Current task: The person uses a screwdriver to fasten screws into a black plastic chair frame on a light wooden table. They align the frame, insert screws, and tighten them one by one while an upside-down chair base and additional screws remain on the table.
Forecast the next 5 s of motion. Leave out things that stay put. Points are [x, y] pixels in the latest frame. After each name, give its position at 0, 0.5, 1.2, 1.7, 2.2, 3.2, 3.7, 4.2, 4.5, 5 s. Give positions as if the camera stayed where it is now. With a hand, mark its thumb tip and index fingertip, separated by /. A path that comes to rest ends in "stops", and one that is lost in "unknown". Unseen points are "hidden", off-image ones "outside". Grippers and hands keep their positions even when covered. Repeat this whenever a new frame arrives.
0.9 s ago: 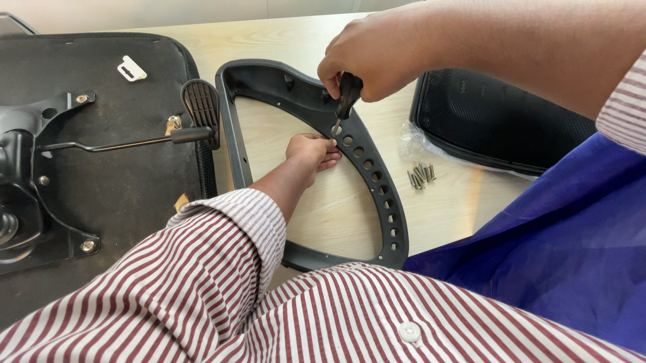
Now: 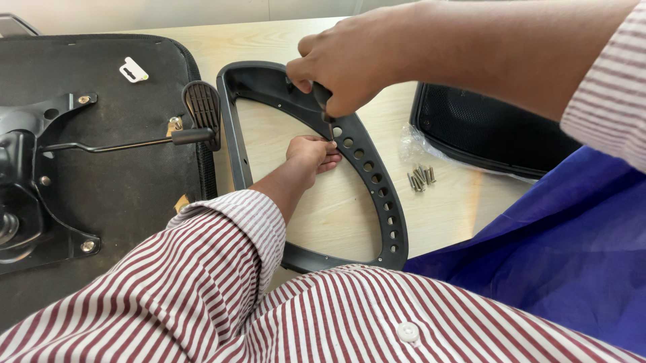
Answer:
black-handled screwdriver: [325, 107] [327, 107] [340, 102] [334, 101] [341, 105] [339, 103] [339, 98] [341, 99] [334, 101] [342, 102]
left hand: [333, 144]/[331, 144] [333, 144]/[332, 145] [335, 144]/[334, 145] [333, 144]/[331, 145] [333, 144]/[332, 146] [321, 139]/[335, 144] stops
right hand: [337, 104]/[310, 84] [334, 94]/[342, 76] [332, 89]/[342, 73] [331, 96]/[334, 76] [357, 99]/[335, 104] [326, 83]/[352, 70] [328, 74]/[351, 68] [356, 93]/[335, 84] [318, 86]/[338, 72] [345, 99]/[343, 79]

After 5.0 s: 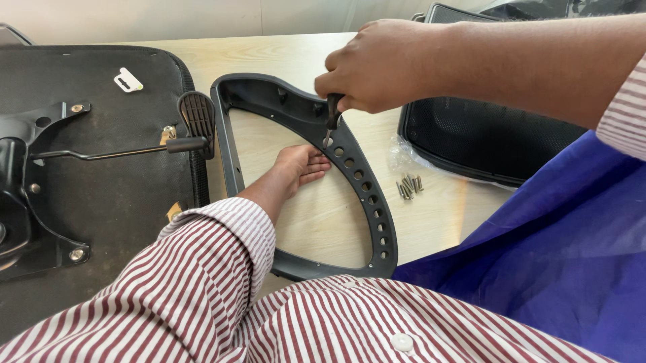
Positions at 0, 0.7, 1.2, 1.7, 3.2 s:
right hand: [336, 112]/[335, 92] [341, 106]/[338, 87] [325, 97]/[341, 79] [336, 107]/[322, 96] [335, 110]/[346, 91]

